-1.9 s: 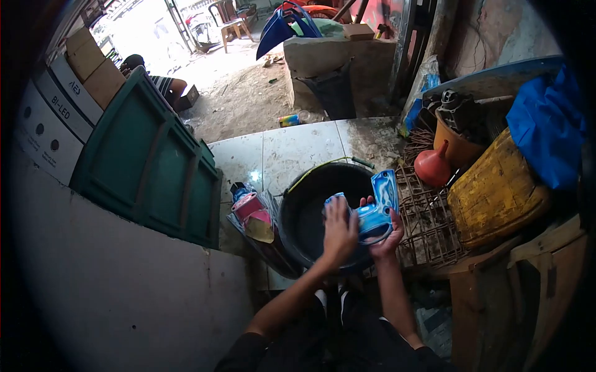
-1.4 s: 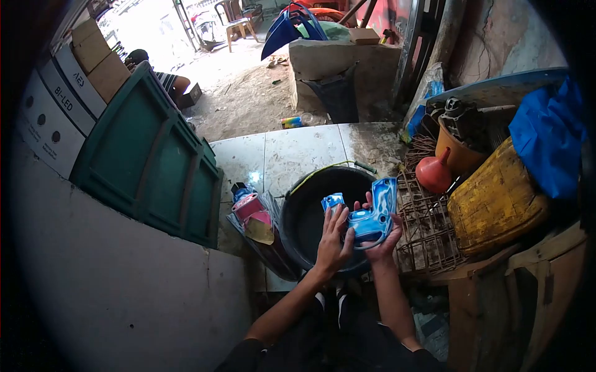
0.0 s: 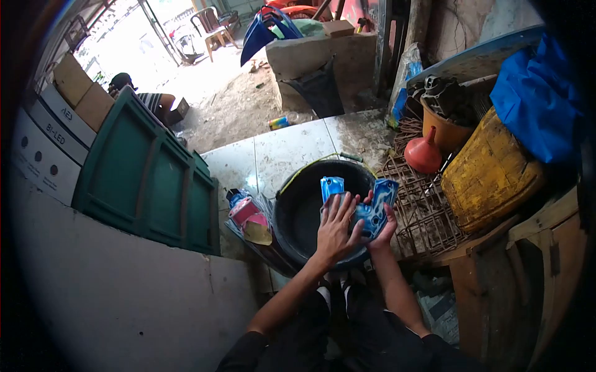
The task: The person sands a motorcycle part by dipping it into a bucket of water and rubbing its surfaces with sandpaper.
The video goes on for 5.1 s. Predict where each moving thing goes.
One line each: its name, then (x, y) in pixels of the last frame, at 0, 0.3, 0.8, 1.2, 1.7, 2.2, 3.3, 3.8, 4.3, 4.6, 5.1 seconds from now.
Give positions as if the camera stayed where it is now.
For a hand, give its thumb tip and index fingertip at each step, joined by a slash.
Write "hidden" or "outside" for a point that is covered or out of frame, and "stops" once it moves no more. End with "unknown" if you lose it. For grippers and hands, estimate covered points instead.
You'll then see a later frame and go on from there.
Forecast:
blue U-shaped motorcycle panel: (364, 215) (355, 218) (359, 214) (360, 215) (353, 215) (360, 214) (351, 210) (354, 215) (348, 211) (349, 214) (353, 215)
gray piece of sandpaper: (337, 210) (334, 210) (330, 210) (337, 213) (336, 210) (334, 207) (354, 223) (327, 209) (352, 225) (346, 219) (340, 215)
left hand: (359, 220)/(355, 199) (342, 208)/(328, 187) (346, 221)/(330, 201) (357, 228)/(340, 202) (336, 208)/(318, 190) (355, 220)/(342, 197) (369, 244)/(367, 220) (346, 214)/(331, 198) (368, 242)/(364, 216) (365, 236)/(355, 210) (357, 226)/(342, 203)
right hand: (387, 206)/(373, 192) (381, 207)/(366, 194) (385, 206)/(371, 191) (383, 206)/(369, 191) (378, 203)/(363, 191) (381, 204)/(368, 191) (377, 203)/(363, 190) (374, 203)/(361, 192) stops

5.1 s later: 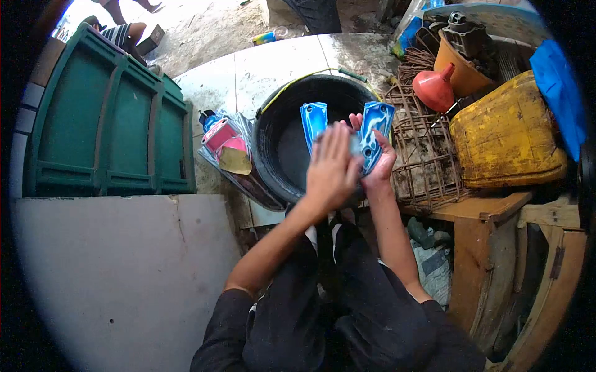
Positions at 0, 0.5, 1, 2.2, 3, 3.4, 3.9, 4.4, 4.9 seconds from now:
gray piece of sandpaper: (337, 142) (298, 114) (342, 156) (321, 116) (323, 143) (326, 146) (329, 145) (333, 153) (332, 154)
left hand: (358, 159)/(340, 127) (321, 125)/(299, 108) (364, 178)/(353, 145) (343, 134)/(326, 109) (351, 155)/(320, 129) (360, 163)/(325, 136) (364, 162)/(330, 137) (368, 173)/(334, 145) (372, 173)/(344, 140)
right hand: (377, 131)/(359, 116) (374, 132)/(353, 117) (379, 130)/(358, 116) (378, 131)/(355, 117) (392, 134)/(368, 121) (396, 134)/(373, 122) (395, 133)/(373, 123) (393, 133)/(373, 123) (389, 134)/(369, 125)

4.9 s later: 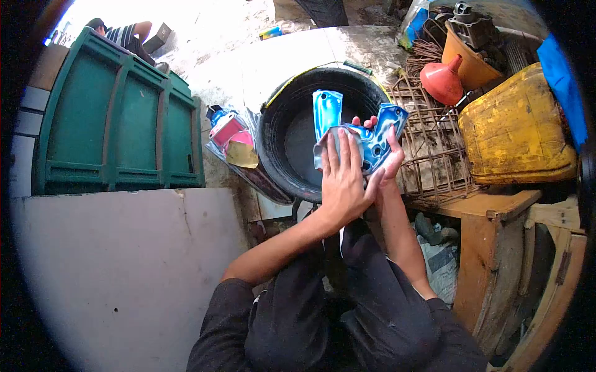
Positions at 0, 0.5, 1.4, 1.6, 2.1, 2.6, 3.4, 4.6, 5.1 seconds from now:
gray piece of sandpaper: (335, 147) (323, 136) (319, 113) (343, 149) (333, 143) (334, 146) (357, 157) (334, 146) (335, 141)
left hand: (376, 167)/(347, 134) (362, 155)/(333, 125) (340, 124)/(330, 103) (358, 167)/(349, 136) (359, 155)/(345, 129) (357, 158)/(347, 135) (375, 178)/(372, 149) (362, 158)/(349, 130) (361, 154)/(347, 125)
right hand: (394, 127)/(374, 118) (385, 128)/(361, 120) (387, 124)/(365, 113) (394, 127)/(372, 115) (393, 126)/(373, 117) (394, 128)/(372, 120) (390, 129)/(374, 126) (409, 132)/(375, 119) (409, 132)/(374, 121)

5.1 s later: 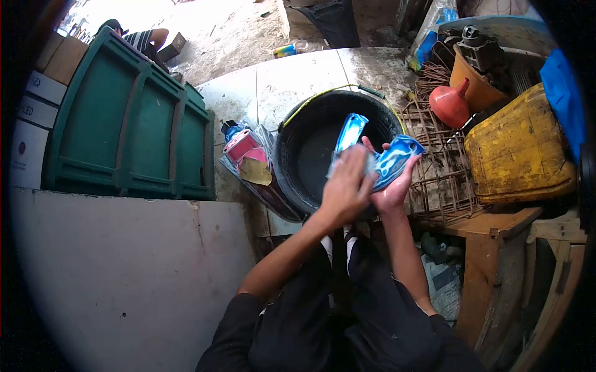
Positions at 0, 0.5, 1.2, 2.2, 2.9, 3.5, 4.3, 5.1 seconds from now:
gray piece of sandpaper: (350, 163) (342, 161) (353, 169) (368, 171) (347, 148) (340, 143) (361, 173) (351, 169)
left hand: (374, 176)/(361, 147) (371, 171)/(352, 144) (380, 187)/(362, 154) (390, 198)/(383, 161) (369, 161)/(353, 137) (363, 158)/(347, 131) (383, 198)/(370, 163) (363, 197)/(364, 160)
right hand: (419, 155)/(387, 144) (418, 156)/(378, 141) (419, 157)/(381, 138) (426, 158)/(374, 141) (420, 154)/(370, 138) (422, 156)/(374, 139) (425, 158)/(380, 142) (419, 158)/(388, 149)

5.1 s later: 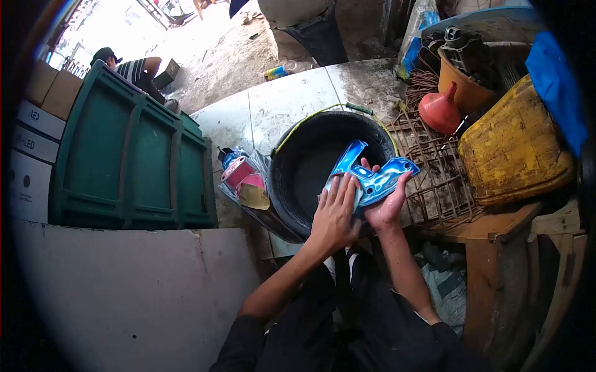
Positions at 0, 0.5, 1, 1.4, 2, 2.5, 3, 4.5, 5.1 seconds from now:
blue U-shaped motorcycle panel: (365, 179) (330, 169) (326, 174) (331, 162) (329, 156) (331, 154) (332, 154) (332, 156) (339, 151)
gray piece of sandpaper: (343, 190) (302, 164) (299, 165) (329, 178) (319, 179) (327, 181) (326, 181) (328, 178) (335, 184)
left hand: (357, 216)/(355, 180) (308, 176)/(316, 156) (302, 179)/(316, 159) (332, 202)/(343, 165) (325, 205)/(329, 164) (332, 207)/(339, 167) (331, 208)/(341, 169) (348, 194)/(342, 169) (359, 209)/(354, 178)
right hand: (410, 171)/(378, 166) (416, 169)/(356, 158) (360, 171)/(337, 177) (371, 169)/(343, 171) (364, 176)/(344, 179) (364, 180)/(347, 174) (355, 189)/(354, 171) (371, 171)/(346, 189) (376, 172)/(349, 183)

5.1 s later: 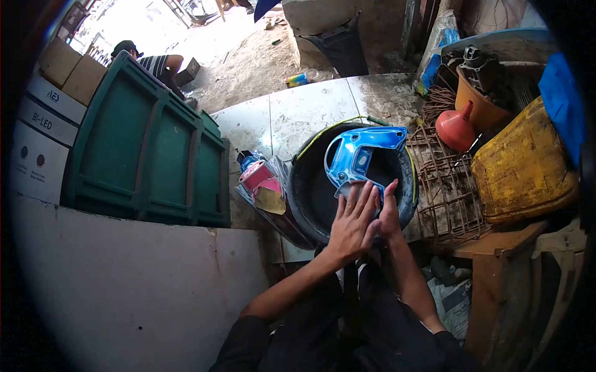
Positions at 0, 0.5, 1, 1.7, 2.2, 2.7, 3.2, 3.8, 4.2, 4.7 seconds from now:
blue U-shaped motorcycle panel: (359, 162) (362, 163) (364, 161) (359, 164) (361, 160) (363, 162) (364, 172) (357, 171) (386, 150) (398, 162)
gray piece of sandpaper: (355, 193) (337, 172) (351, 182) (331, 164) (346, 181) (356, 190) (356, 198) (343, 207) hidden hidden
left hand: (375, 219)/(373, 189) (359, 190)/(348, 162) (369, 201)/(362, 172) (348, 177)/(342, 154) (363, 198)/(362, 171) (374, 214)/(374, 186) (383, 232)/(380, 197) (356, 226)/(362, 217) (371, 208)/(360, 178) (366, 191)/(359, 175)
right hand: (393, 184)/(366, 194) (390, 184)/(363, 187) (381, 188)/(378, 181) (385, 191)/(367, 191) (387, 184)/(363, 191) (399, 185)/(365, 180) (401, 184)/(368, 183) (352, 163)/(325, 175) (371, 144)/(352, 150) (380, 157)/(365, 161)

